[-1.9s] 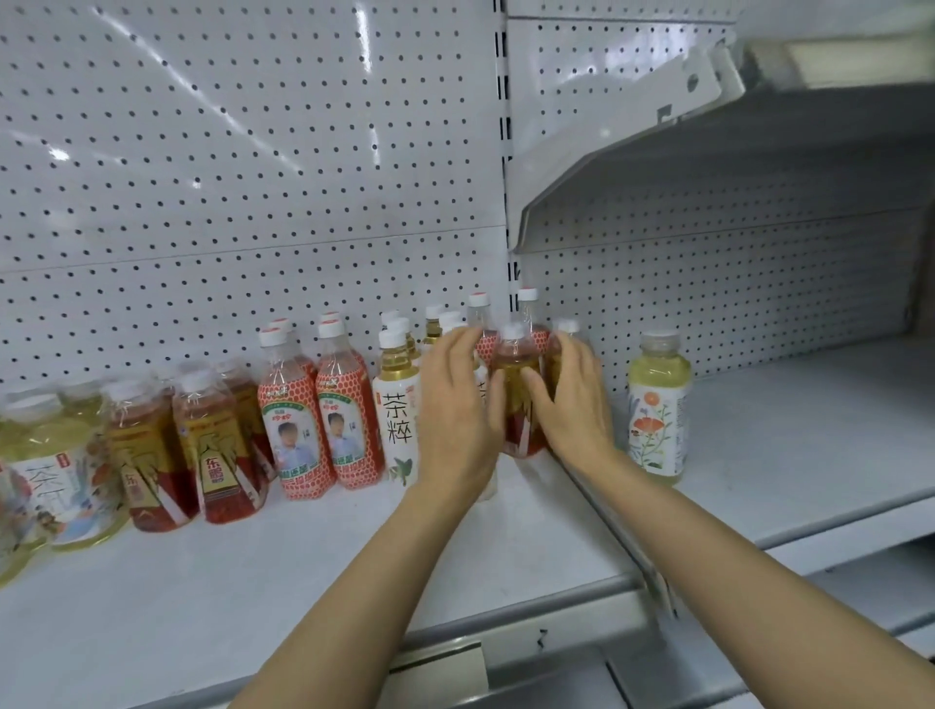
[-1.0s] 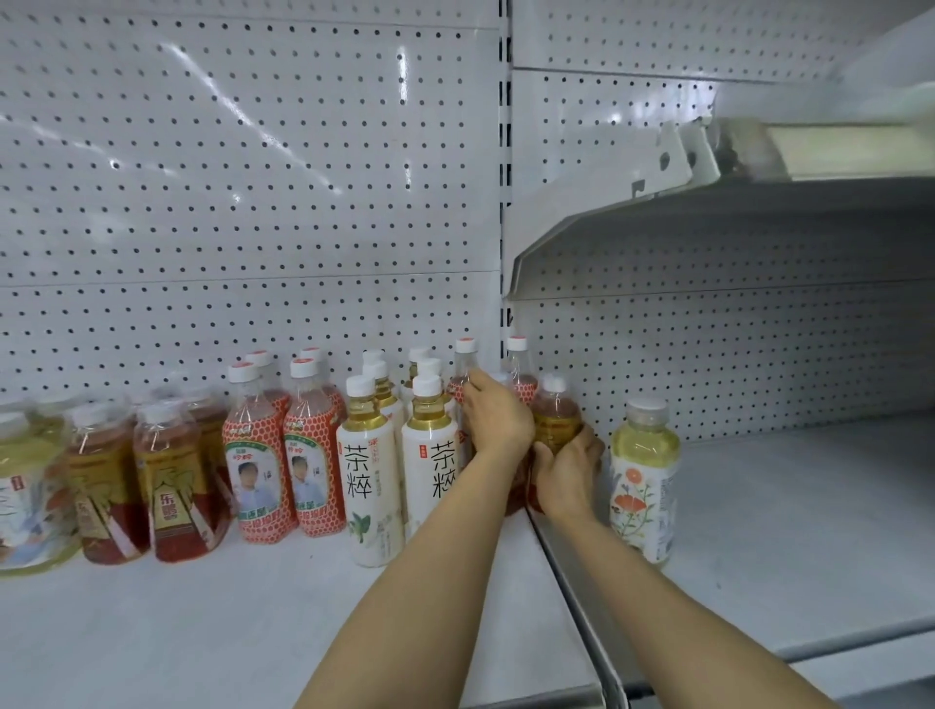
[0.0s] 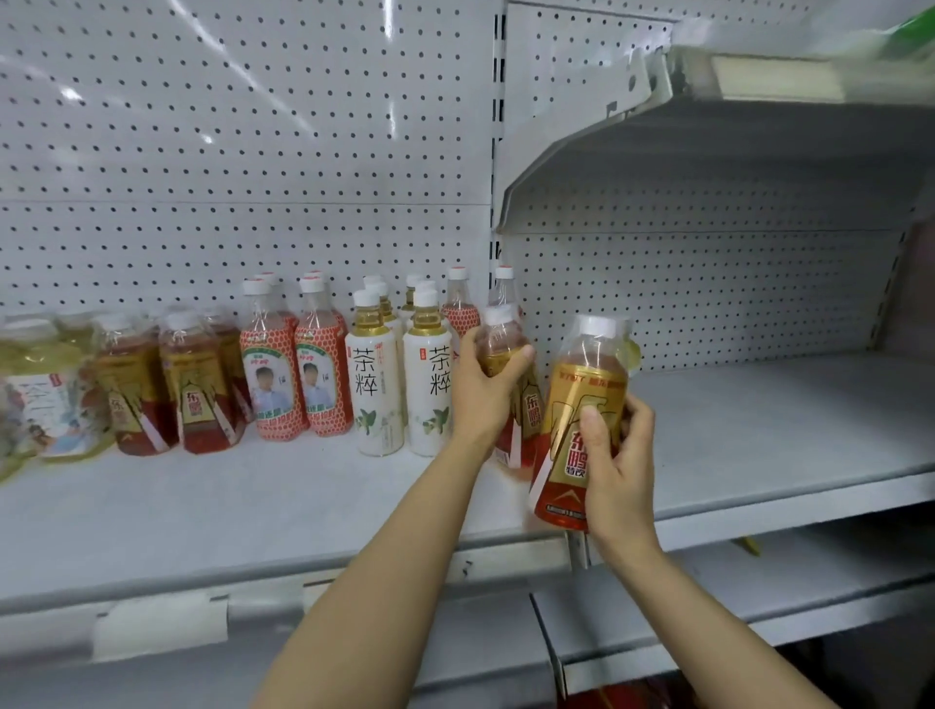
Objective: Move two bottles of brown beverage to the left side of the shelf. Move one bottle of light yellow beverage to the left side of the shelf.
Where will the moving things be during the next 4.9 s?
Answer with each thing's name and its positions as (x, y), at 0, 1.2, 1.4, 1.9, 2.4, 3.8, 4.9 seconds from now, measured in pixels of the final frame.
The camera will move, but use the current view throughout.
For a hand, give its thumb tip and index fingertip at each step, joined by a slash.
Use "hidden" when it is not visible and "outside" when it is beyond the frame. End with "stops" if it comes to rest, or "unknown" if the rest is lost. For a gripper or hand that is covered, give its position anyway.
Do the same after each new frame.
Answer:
brown drink bottle with gold and red label: (510, 392) outside outside outside (35, 437) (96, 407) (96, 407)
brown drink bottle with gold and red label: (580, 424) (15, 538) outside (24, 456) (83, 441) (163, 399) (163, 399)
left hand: (533, 346)/(493, 326) outside outside outside (46, 466)/(49, 416) (194, 434)/(181, 367) (495, 407)/(482, 346)
right hand: (586, 409)/(600, 387) (16, 504)/(93, 436) outside/(58, 415) (9, 445)/(81, 389) (37, 484)/(114, 414) (233, 434)/(265, 399) (583, 404)/(660, 360)

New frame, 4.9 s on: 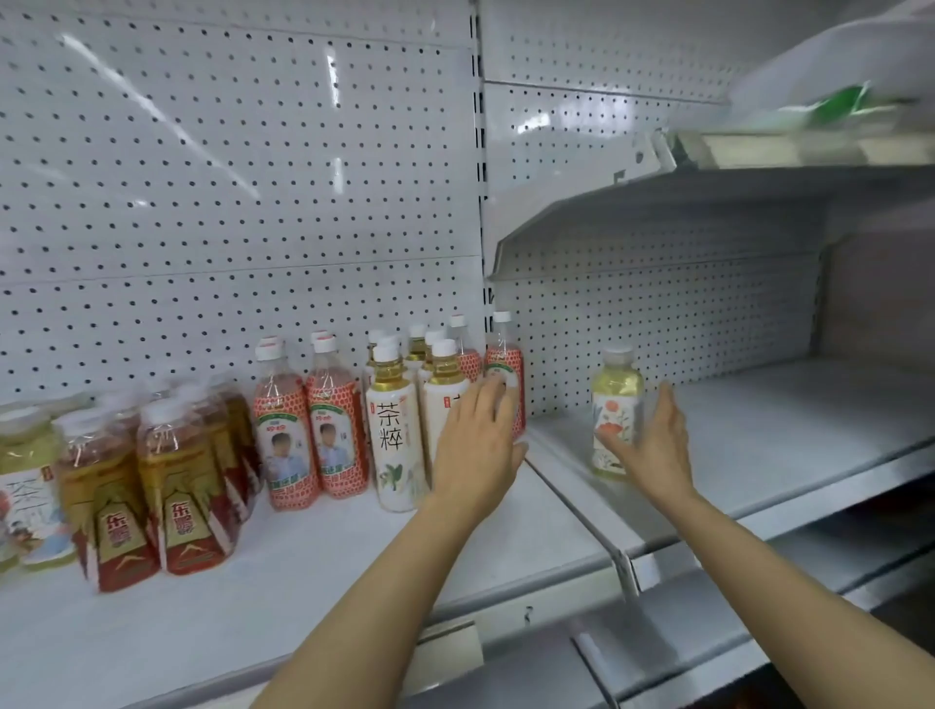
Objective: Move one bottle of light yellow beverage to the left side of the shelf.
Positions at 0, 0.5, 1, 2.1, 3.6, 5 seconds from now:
light yellow drink bottle with floral label: (617, 412) (623, 423) (643, 445) (467, 461) (108, 549) outside
pink lychee drink bottle: (505, 377) (505, 377) (511, 375) (342, 463) (319, 436) (319, 436)
left hand: (522, 445)/(504, 388) (544, 395)/(503, 359) (519, 333)/(501, 334) (323, 377)/(329, 386) (20, 511)/(11, 456) (6, 490)/outside
right hand: (599, 432)/(661, 384) (607, 418)/(630, 400) (629, 444)/(642, 417) (464, 451)/(471, 430) (73, 542)/(140, 481) outside/(13, 490)

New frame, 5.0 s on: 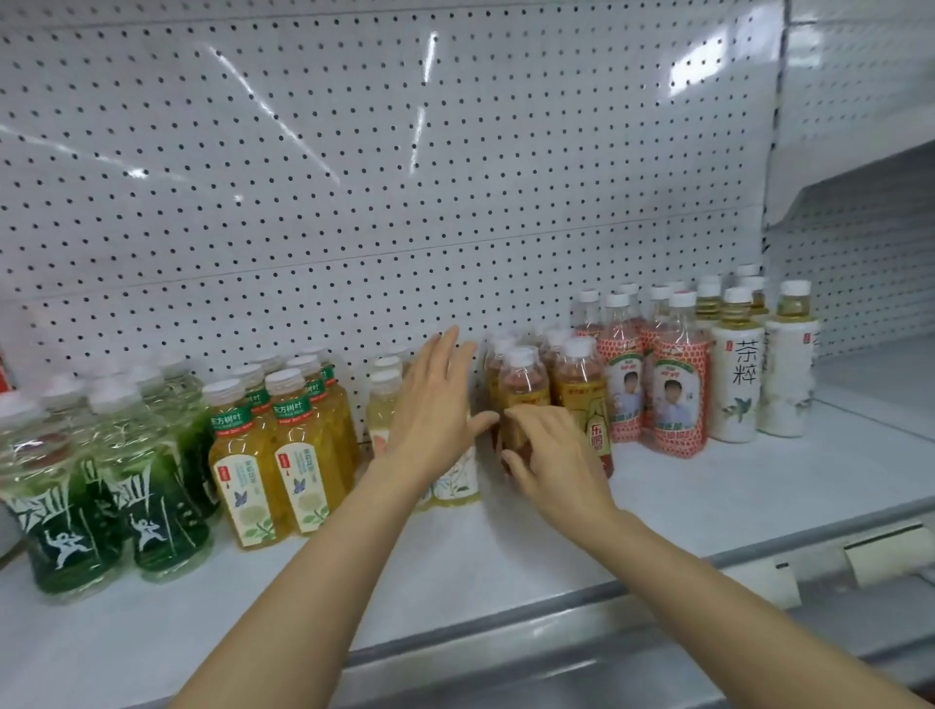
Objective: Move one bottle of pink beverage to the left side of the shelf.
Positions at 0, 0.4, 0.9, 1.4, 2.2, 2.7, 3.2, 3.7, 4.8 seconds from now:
brown drink bottle with gold and red label: (523, 406) (535, 423) (526, 418) stops
pink lychee drink bottle: (679, 376) (679, 376) (679, 376) (677, 376) (653, 389) (641, 377) (641, 377) (641, 377) (654, 385)
pink lychee drink bottle: (785, 312) (785, 312) (785, 312) (785, 312) (785, 312) (785, 312) (785, 312) (787, 319) (779, 386)
left hand: (498, 406)/(468, 332) (539, 433)/(535, 330) (656, 319)/(623, 275) (677, 313)/(657, 304) (713, 312)/(691, 262) (816, 310)/(786, 271) (806, 314)/(778, 273) (812, 313)/(782, 273) (679, 363)/(635, 290)
right hand: (507, 449)/(508, 405) (577, 442)/(613, 360) (660, 446)/(656, 381) (737, 345)/(750, 287) (766, 349)/(771, 297) (824, 331)/(821, 295) (752, 340)/(758, 320) (752, 338)/(747, 326) (765, 427)/(745, 375)

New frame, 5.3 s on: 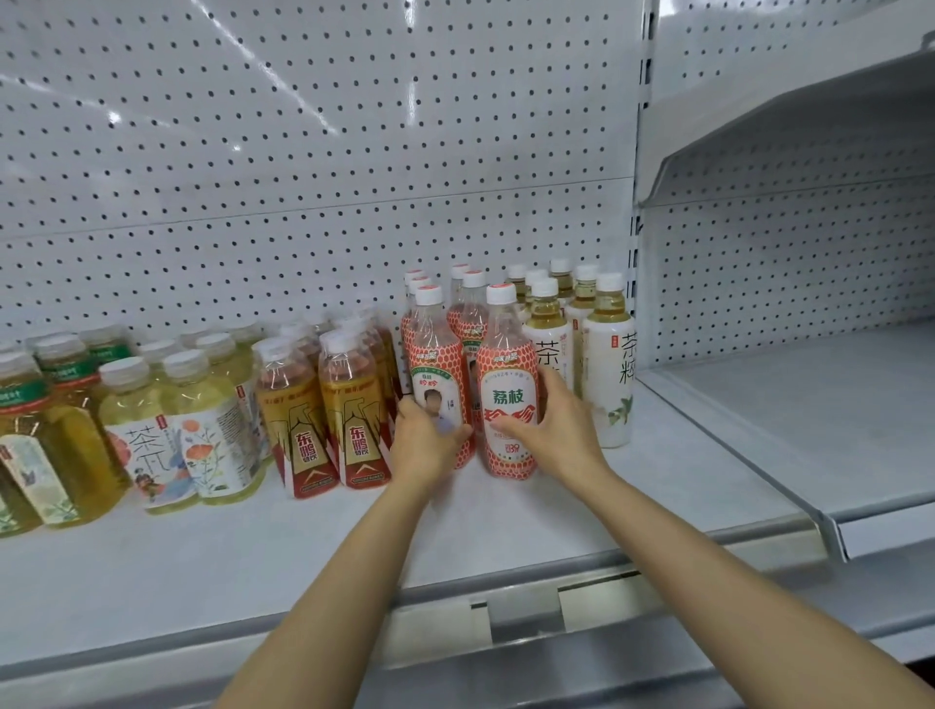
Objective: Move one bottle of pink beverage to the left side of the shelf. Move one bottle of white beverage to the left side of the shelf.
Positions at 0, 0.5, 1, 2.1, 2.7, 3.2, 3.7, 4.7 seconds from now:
pink lychee drink bottle: (507, 384) (500, 384) (502, 379) (495, 369) stops
left hand: (470, 423)/(424, 406) (479, 429)/(427, 408) (461, 398)/(404, 343) (523, 429)/(442, 339) (570, 368)/(550, 260) (568, 377)/(565, 267) (477, 452)/(424, 362) (331, 485)/(277, 381)
right hand: (488, 421)/(525, 362) (479, 386)/(536, 324) (471, 303)/(491, 281) (577, 365)/(641, 302) (594, 399)/(610, 350) (593, 400)/(617, 339) (527, 402)/(496, 354) (382, 457)/(354, 378)

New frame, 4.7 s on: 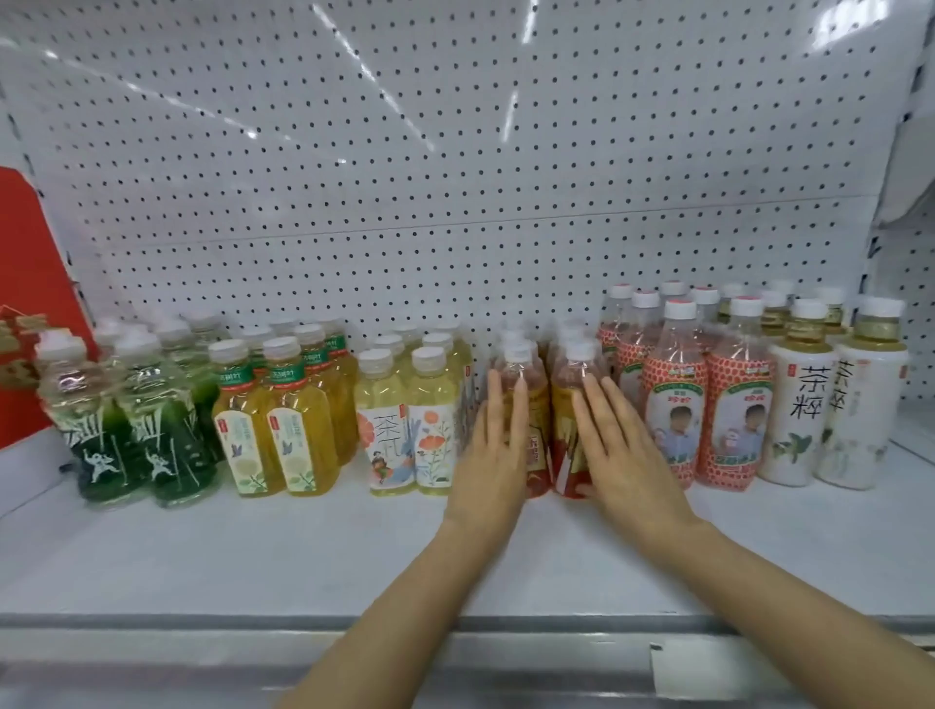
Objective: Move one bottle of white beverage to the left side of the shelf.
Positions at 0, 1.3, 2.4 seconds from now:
left hand: (545, 491)/(511, 383) (244, 483)/(241, 404) (158, 482)/(185, 439)
right hand: (600, 471)/(590, 388) (334, 492)/(304, 436) (409, 475)/(406, 408)

